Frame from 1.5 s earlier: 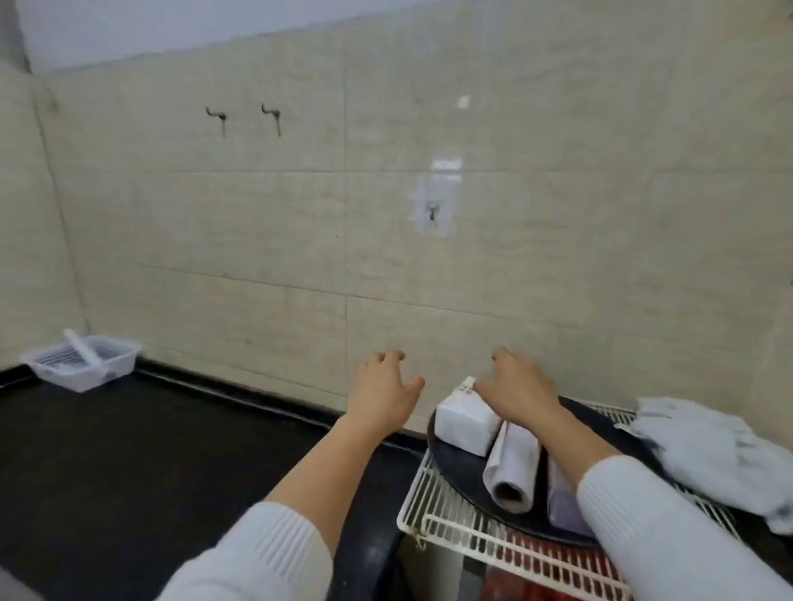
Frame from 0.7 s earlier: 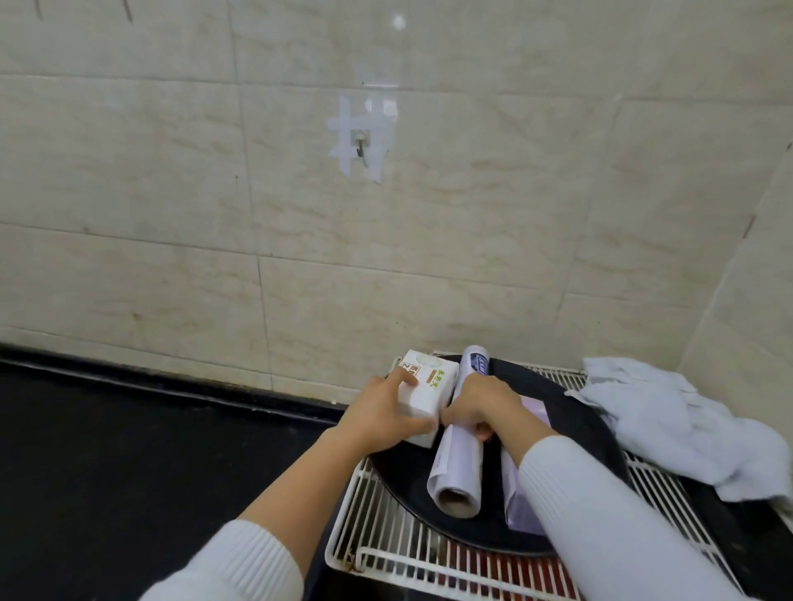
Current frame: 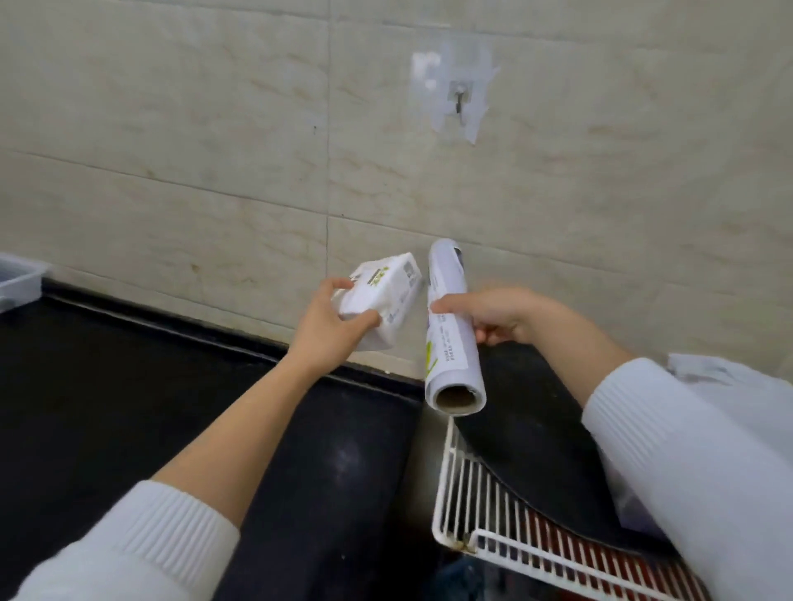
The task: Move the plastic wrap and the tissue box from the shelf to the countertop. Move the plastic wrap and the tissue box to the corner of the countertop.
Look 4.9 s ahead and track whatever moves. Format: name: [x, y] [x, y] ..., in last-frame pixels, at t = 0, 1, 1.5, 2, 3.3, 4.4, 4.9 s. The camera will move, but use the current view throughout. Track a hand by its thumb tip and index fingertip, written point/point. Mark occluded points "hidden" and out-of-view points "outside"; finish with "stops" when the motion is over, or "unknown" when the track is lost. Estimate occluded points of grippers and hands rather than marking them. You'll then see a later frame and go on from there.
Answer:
firm white tissue pack: [382, 297] [134, 447] [140, 442] [140, 442] [140, 442] [140, 442] [116, 436]
thick plastic wrap roll: [452, 328] [146, 473] [144, 478] [144, 478] [144, 478] [150, 474] [148, 462]
printed plastic wrap sleeve: [452, 328] [145, 472] [146, 478] [146, 478] [146, 478] [151, 474] [149, 462]
purple and white carton: [629, 496] [629, 496] [629, 496] [629, 496] [254, 425] [210, 486] [210, 486]
left hand: [375, 316]/[355, 285] [114, 478]/[100, 441] [215, 387]/[221, 374] [481, 389]/[478, 368] [151, 433]/[156, 411] [77, 468]/[72, 435] [105, 448]/[103, 406]
right hand: [430, 304]/[452, 318] [142, 482]/[196, 469] [249, 397]/[278, 396] [536, 376]/[551, 368] [238, 420]/[277, 388] [138, 476]/[191, 462] [132, 461]/[168, 464]

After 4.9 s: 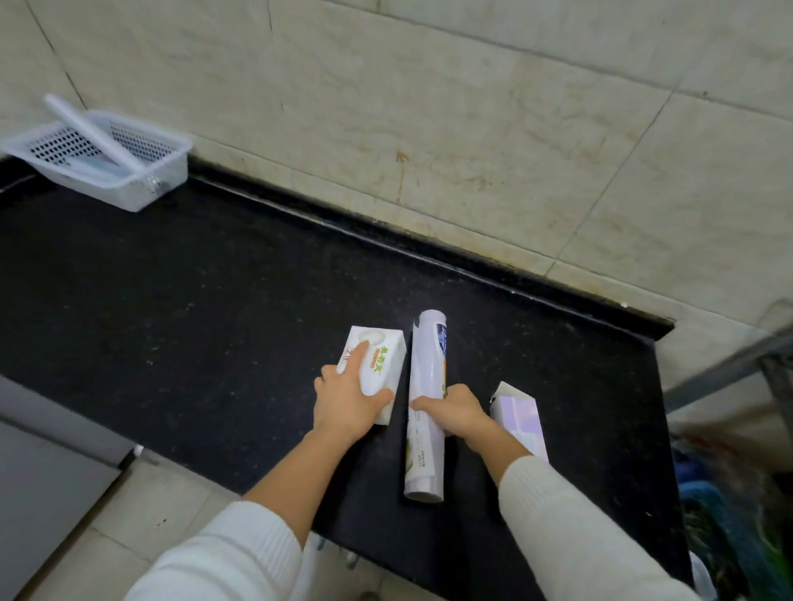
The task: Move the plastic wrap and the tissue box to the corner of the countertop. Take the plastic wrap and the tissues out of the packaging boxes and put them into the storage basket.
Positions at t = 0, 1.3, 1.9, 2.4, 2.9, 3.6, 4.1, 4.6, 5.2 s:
firm white tissue pack: [374, 369] outside outside outside stops
thick plastic wrap roll: [428, 404] outside outside outside stops
printed plastic wrap sleeve: [428, 404] outside outside outside stops
purple and white carton: [520, 425] [520, 425] [520, 425] [520, 425] [520, 425] [514, 448] [336, 363] [49, 281] outside
left hand: [386, 388]/[363, 339] outside outside [21, 243]/[17, 221] [250, 337]/[258, 316] [387, 463]/[389, 418] [262, 393]/[259, 362] [12, 288]/[34, 281] outside
right hand: [411, 401]/[432, 401] outside/[47, 255] outside/[46, 248] [74, 254]/[116, 249] [298, 351]/[329, 347] [501, 458]/[539, 456] [328, 375]/[360, 366] [41, 292]/[86, 278] outside

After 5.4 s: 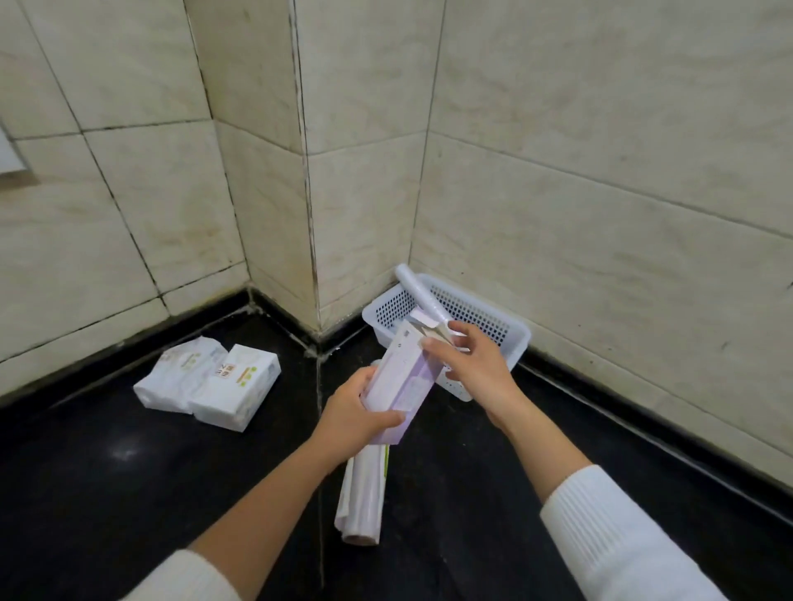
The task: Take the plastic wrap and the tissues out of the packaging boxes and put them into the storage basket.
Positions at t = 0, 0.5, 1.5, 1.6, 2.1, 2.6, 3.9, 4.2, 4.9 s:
purple and white carton: [404, 380] [382, 370] [382, 381] [383, 384] [377, 379] [397, 372] [480, 476] stops
bundle of clear bags with blue strips: hidden [421, 359] [431, 379] [432, 382] [439, 379] [462, 406] [455, 333] [430, 350] [438, 359]
left hand: [407, 414]/[390, 370] [376, 406]/[371, 359] [374, 420]/[382, 369] [374, 422]/[384, 371] [367, 414]/[377, 364] [369, 377]/[392, 346] [443, 391]/[440, 356] [419, 364]/[411, 333] [351, 412]/[343, 396]
right hand: [423, 338]/[439, 325] [439, 346]/[421, 345] [416, 396]/[409, 364] [417, 401]/[405, 368] [443, 385]/[458, 395] [446, 422]/[452, 402] [481, 349]/[471, 348] [460, 367]/[448, 351] [413, 384]/[407, 380]

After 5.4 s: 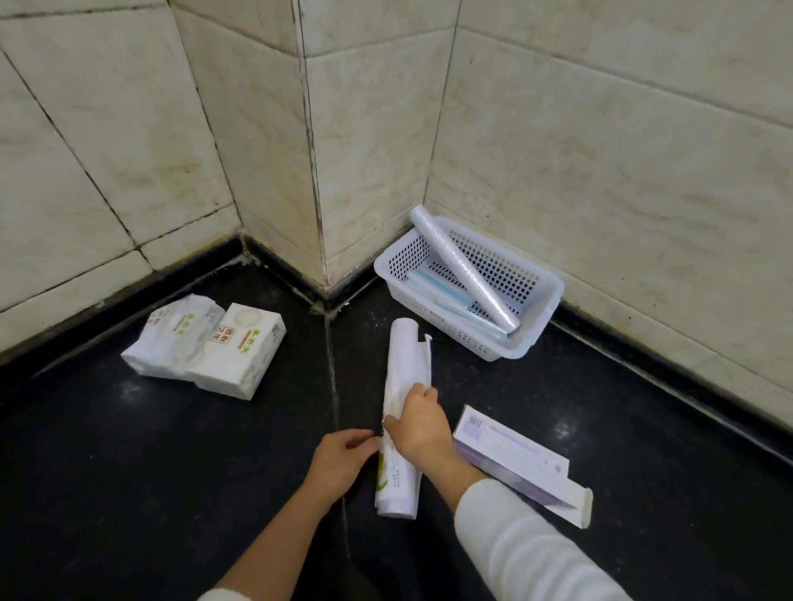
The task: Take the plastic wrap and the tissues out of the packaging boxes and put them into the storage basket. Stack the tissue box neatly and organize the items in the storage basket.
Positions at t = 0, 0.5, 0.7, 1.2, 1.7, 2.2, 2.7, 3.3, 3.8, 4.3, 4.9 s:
firm white tissue pack: [239, 349] [239, 349] [239, 349] [239, 349] [239, 349] [239, 349] [239, 349] [241, 348] [246, 306] [251, 279] [241, 288]
thick plastic wrap roll: [401, 415] [406, 417] [406, 417] [425, 406] [473, 255] [451, 273] [455, 280] stops
printed plastic wrap sleeve: [401, 419] [401, 426] [400, 429] [377, 429] [389, 363] stops
crumpled white tissue pack: [174, 336] [174, 336] [174, 336] [174, 336] [174, 336] [174, 336] [174, 336] [182, 337] [192, 270] [223, 261] [217, 261]
left hand: [379, 438]/[381, 434] [396, 447]/[386, 441] [397, 446]/[387, 441] [367, 433]/[361, 429] [398, 314]/[388, 286] [418, 313]/[414, 277] [342, 282]/[336, 254] [175, 364]/[151, 338] [171, 292]/[162, 289] [199, 273]/[194, 268] [302, 307]/[297, 281]
right hand: [387, 416]/[409, 397] [407, 408]/[415, 421] [393, 418]/[409, 423] [401, 396]/[421, 404] [467, 269]/[482, 259] [447, 297]/[463, 278] [387, 276]/[396, 259] [228, 386]/[243, 329] [222, 333]/[250, 286] [218, 303]/[234, 282] [344, 304]/[344, 287]

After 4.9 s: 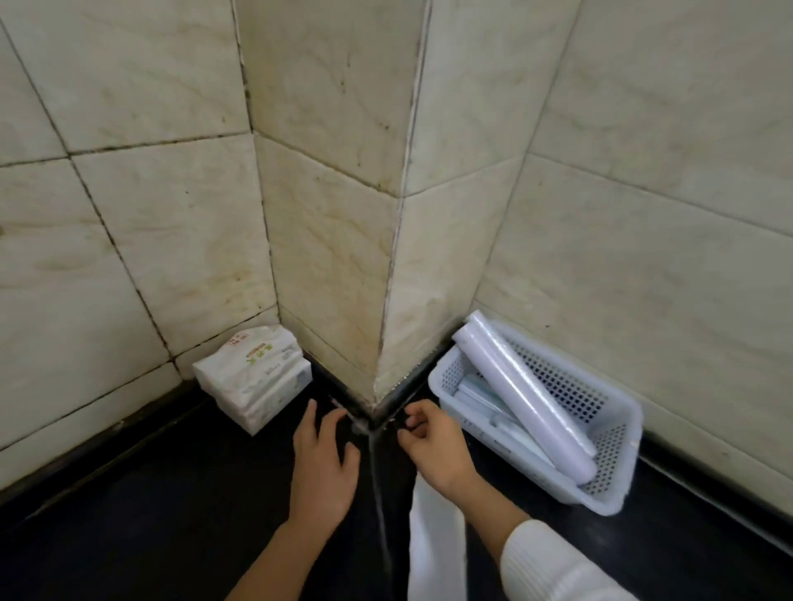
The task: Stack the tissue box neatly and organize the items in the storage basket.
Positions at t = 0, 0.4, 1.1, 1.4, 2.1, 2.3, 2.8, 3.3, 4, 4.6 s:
thick plastic wrap roll: [524, 400] [516, 383] [511, 380] [537, 340] [528, 355] [536, 370] stops
printed plastic wrap sleeve: [437, 542] [437, 542] [437, 542] [437, 542] [437, 542] [437, 542] [437, 542] [437, 542] [437, 542] [407, 563]
bundle of clear bags with blue strips: [514, 440] [514, 440] [514, 440] [514, 440] [514, 440] [514, 440] [507, 447] [564, 383] [489, 398] [494, 405]
bundle of clear bags with blue strips: [481, 397] [481, 397] [481, 397] [481, 397] [512, 408] [503, 407] [500, 420] [522, 455] [499, 434] [538, 464]
left hand: [351, 439]/[345, 406] [483, 425]/[470, 393] [488, 414]/[480, 394] [503, 376]/[503, 365] [502, 379]/[506, 377] [487, 386]/[495, 381] [477, 406]/[502, 389] [497, 439]/[517, 427] [459, 409]/[461, 391] outside/[424, 557]
right hand: [400, 436]/[400, 417] [538, 418]/[540, 401] [516, 410]/[525, 390] [548, 365]/[554, 343] [548, 370]/[547, 358] [533, 419]/[533, 403] [531, 468]/[535, 447] [575, 410]/[584, 414] [501, 423]/[504, 402] outside

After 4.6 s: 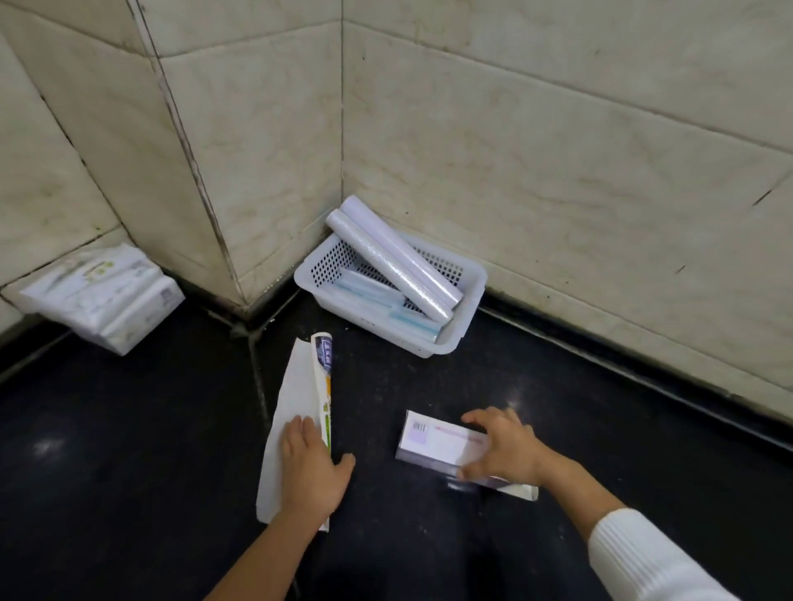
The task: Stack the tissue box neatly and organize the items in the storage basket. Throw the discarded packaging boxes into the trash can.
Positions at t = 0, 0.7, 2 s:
printed plastic wrap sleeve: [297, 427] outside hidden
purple and white carton: [456, 451] outside hidden
left hand: [346, 447]/[304, 416] outside unknown
right hand: [458, 472]/[462, 420] outside unknown

